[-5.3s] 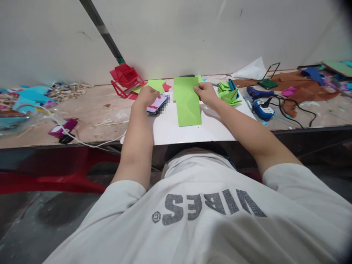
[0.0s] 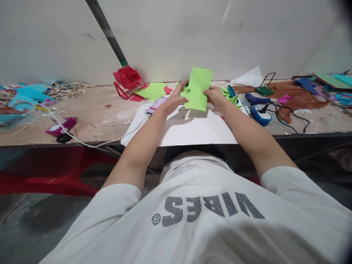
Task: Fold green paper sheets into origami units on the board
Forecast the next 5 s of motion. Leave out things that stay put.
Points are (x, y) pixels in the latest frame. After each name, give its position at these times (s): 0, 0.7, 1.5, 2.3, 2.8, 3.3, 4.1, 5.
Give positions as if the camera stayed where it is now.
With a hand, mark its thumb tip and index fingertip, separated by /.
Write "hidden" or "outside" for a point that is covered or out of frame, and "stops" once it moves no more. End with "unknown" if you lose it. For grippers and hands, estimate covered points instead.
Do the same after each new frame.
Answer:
green origami paper: (197, 89) (192, 100) (192, 103) (191, 100) (195, 102) (195, 109) (194, 109) (195, 112)
left hand: (189, 101)/(190, 85) (187, 96)/(187, 95) (182, 93)/(182, 93) (188, 95)/(182, 86) (189, 101)/(186, 97) (194, 94)/(189, 95) (192, 92)/(186, 97) (193, 96)/(191, 97)
right hand: (198, 91)/(201, 90) (194, 92)/(198, 94) (197, 93)/(197, 92) (194, 91)/(201, 90) (196, 87)/(201, 89) (190, 91)/(196, 93) (189, 94)/(195, 93) (189, 93)/(194, 96)

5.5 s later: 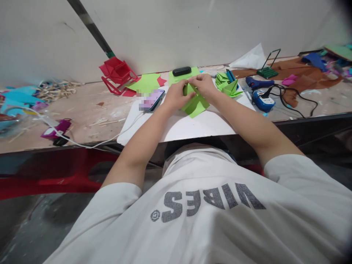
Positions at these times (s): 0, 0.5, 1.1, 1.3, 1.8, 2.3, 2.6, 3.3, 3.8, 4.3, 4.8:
green origami paper: (195, 102) (193, 99) (187, 93) (186, 92) (185, 92) (186, 91) (186, 86) (182, 86) (187, 89) (192, 84) (193, 85)
left hand: (196, 93)/(191, 84) (191, 84)/(185, 87) (183, 76)/(180, 80) (181, 73)/(181, 76) (180, 71)/(180, 78) (183, 85)/(179, 84) (180, 81)/(176, 82) (187, 81)/(179, 82) (173, 81)/(182, 79) (181, 84)/(180, 72) (183, 78)/(183, 76)
right hand: (185, 79)/(190, 83) (184, 82)/(191, 79) (187, 88)/(193, 85) (188, 86)/(192, 86) (185, 89)/(190, 88) (184, 87)/(191, 84) (182, 77)/(190, 80) (182, 73)/(188, 77) (186, 70)/(189, 76) (192, 63)/(197, 72) (190, 63)/(197, 73)

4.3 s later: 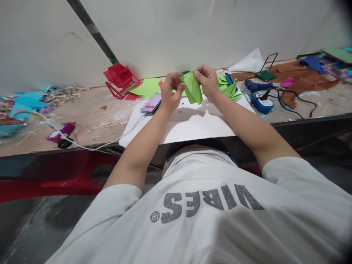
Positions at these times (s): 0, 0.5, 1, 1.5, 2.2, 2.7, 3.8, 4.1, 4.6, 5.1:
green origami paper: (192, 87) (193, 88) (194, 89) (193, 90) (192, 89) (186, 91) (185, 92) (186, 93) (186, 93) (191, 93)
left hand: (181, 87)/(180, 76) (183, 82)/(183, 80) (185, 83)/(186, 80) (185, 83)/(185, 82) (187, 83)/(184, 85) (185, 83)/(183, 85) (184, 82)/(182, 82) (183, 82)/(181, 83) (184, 82)/(183, 84) (183, 86)/(186, 79)
right hand: (191, 68)/(196, 76) (190, 68)/(197, 76) (191, 69)/(196, 80) (189, 70)/(196, 80) (187, 74)/(193, 80) (185, 79)/(191, 84) (185, 82)/(186, 85) (185, 82)/(186, 86) (185, 80)/(188, 86) (188, 75)/(193, 83)

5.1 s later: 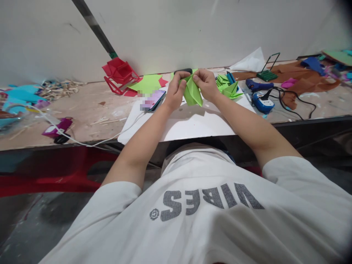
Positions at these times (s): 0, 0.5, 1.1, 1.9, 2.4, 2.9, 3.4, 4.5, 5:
green origami paper: (192, 91) (193, 89) (193, 89) (192, 95) (189, 91) (182, 83) (177, 80) (198, 83) (189, 65)
left hand: (184, 83)/(187, 76) (186, 86)/(188, 76) (185, 81)/(189, 77) (192, 81)/(188, 83) (187, 76)/(183, 83) (176, 67)/(172, 77) (165, 59)/(164, 73) (194, 97)/(188, 97) (192, 83)/(186, 88)
right hand: (190, 72)/(194, 81) (193, 70)/(197, 79) (190, 70)/(197, 79) (188, 75)/(192, 82) (186, 75)/(192, 83) (190, 72)/(191, 82) (184, 81)/(193, 88) (193, 71)/(200, 77) (188, 64)/(192, 83)

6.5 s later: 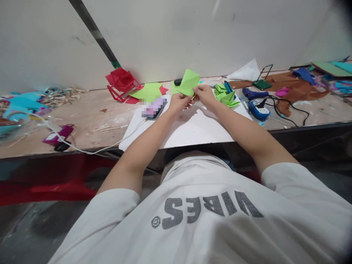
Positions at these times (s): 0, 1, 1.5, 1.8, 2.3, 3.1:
green origami paper: (188, 83) (186, 83) (186, 81) (188, 80) (183, 86) (180, 84)
left hand: (192, 94)/(190, 98) (183, 92)/(181, 94) (186, 92)/(184, 95) (189, 91)/(185, 94) (176, 78)/(172, 89) (190, 95)/(185, 98)
right hand: (186, 83)/(194, 92) (186, 90)/(193, 90) (183, 89)/(190, 98) (181, 91)/(188, 99) (181, 100)/(186, 102) (182, 92)/(189, 98)

